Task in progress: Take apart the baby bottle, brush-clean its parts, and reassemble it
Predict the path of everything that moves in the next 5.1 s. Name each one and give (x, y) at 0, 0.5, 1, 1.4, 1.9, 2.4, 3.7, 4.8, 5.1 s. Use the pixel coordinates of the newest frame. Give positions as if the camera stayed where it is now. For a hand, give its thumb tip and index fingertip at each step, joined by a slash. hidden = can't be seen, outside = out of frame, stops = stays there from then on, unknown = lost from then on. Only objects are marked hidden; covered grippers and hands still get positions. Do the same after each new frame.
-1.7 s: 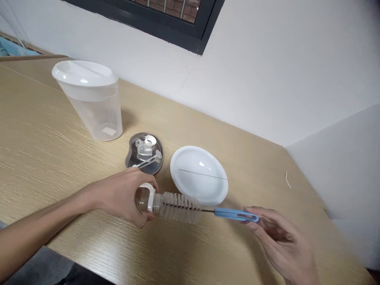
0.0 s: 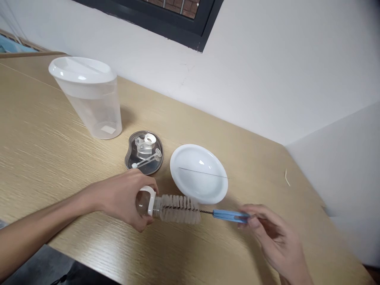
bottle brush with blue handle: (202, 211) (200, 210) (201, 209) (205, 213) (204, 205) (213, 208) (204, 216) (198, 211) (198, 205)
right hand: (245, 215)/(239, 216) (244, 215)/(237, 218) (242, 218)/(240, 209) (249, 208)/(253, 238) (246, 214)/(246, 206) (258, 209)/(253, 214) (247, 212)/(238, 208) (238, 208)/(244, 236) (241, 215)/(236, 200)

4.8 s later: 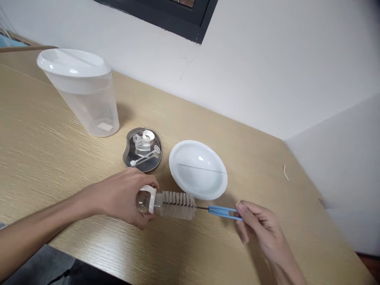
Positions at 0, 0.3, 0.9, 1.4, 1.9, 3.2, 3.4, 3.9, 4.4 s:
left hand: (147, 217)/(156, 194) (147, 217)/(155, 194) (146, 216)/(155, 195) (146, 218)/(155, 196) (147, 217)/(156, 196) (149, 225)/(153, 202) stops
right hand: (239, 203)/(244, 231) (242, 210)/(237, 196) (238, 209)/(234, 207) (238, 208)/(232, 208) (238, 205)/(231, 211) (243, 214)/(244, 206) (241, 213)/(241, 205) (238, 212)/(237, 205) (237, 211)/(234, 206)

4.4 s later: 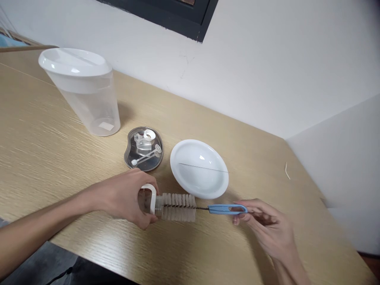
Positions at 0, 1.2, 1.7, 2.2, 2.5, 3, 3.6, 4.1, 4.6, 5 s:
bottle brush with blue handle: (198, 208) (198, 208) (198, 207) (199, 207) (200, 206) (201, 205) (204, 204) stops
right hand: (238, 210)/(235, 205) (239, 208)/(233, 214) (243, 205)/(241, 231) (237, 203)/(234, 218) (238, 207)/(231, 207) (239, 207)/(235, 199) (242, 208)/(242, 203) (242, 208)/(241, 201) (251, 204)/(247, 228) (245, 205)/(241, 219)

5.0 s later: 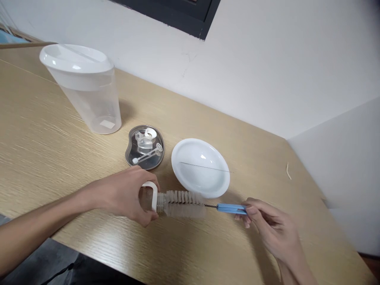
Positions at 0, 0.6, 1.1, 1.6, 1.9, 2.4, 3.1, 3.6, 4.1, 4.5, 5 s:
bottle brush with blue handle: (206, 205) (201, 204) (198, 206) (202, 206) (204, 202) (201, 204) (199, 206) (202, 207) (205, 205) (210, 206) (205, 207)
right hand: (247, 205)/(243, 218) (239, 209)/(234, 201) (240, 209)/(230, 209) (239, 203)/(234, 214) (242, 206)/(237, 198) (237, 207)/(233, 200) (237, 200)/(233, 225) (240, 206)/(240, 224) (242, 210)/(238, 201) (249, 211)/(248, 204) (248, 202)/(244, 227)

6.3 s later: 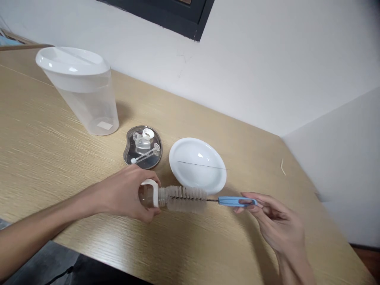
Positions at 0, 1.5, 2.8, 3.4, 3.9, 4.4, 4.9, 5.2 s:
bottle brush with blue handle: (208, 199) (210, 199) (203, 200) (206, 199) (200, 203) (208, 200) (204, 201) (199, 203)
right hand: (246, 201)/(242, 194) (246, 204)/(245, 197) (242, 201)/(235, 204) (243, 202)/(242, 195) (239, 198)/(243, 227) (246, 205)/(241, 199) (244, 207)/(241, 201) (236, 203)/(238, 226)

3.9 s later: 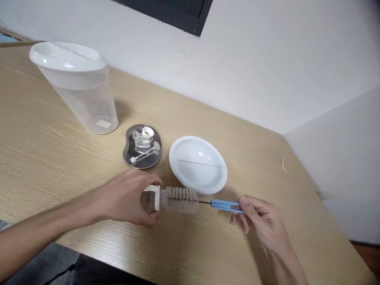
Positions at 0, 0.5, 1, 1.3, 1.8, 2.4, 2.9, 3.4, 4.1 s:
clear baby bottle with white handles: (149, 199) (147, 194) (148, 195) (148, 200) (148, 197) (143, 185) (152, 185) (159, 188) (161, 195)
bottle brush with blue handle: (200, 202) (209, 199) (205, 200) (200, 202) (210, 200) (222, 185) (251, 155) (246, 156) (230, 165)
left hand: (154, 213)/(160, 197) (154, 210)/(157, 191) (153, 208)/(159, 190) (153, 210)/(161, 194) (154, 209)/(160, 191) (151, 198)/(156, 182) (162, 200)/(167, 173) (166, 213)/(170, 171) (165, 225)/(172, 181)
right hand: (240, 197)/(244, 226) (248, 204)/(242, 197) (245, 206)/(243, 200) (237, 202)/(239, 225) (252, 202)/(243, 199) (269, 195)/(267, 187) (297, 181)/(282, 177) (274, 177)/(265, 178) (238, 185)/(241, 191)

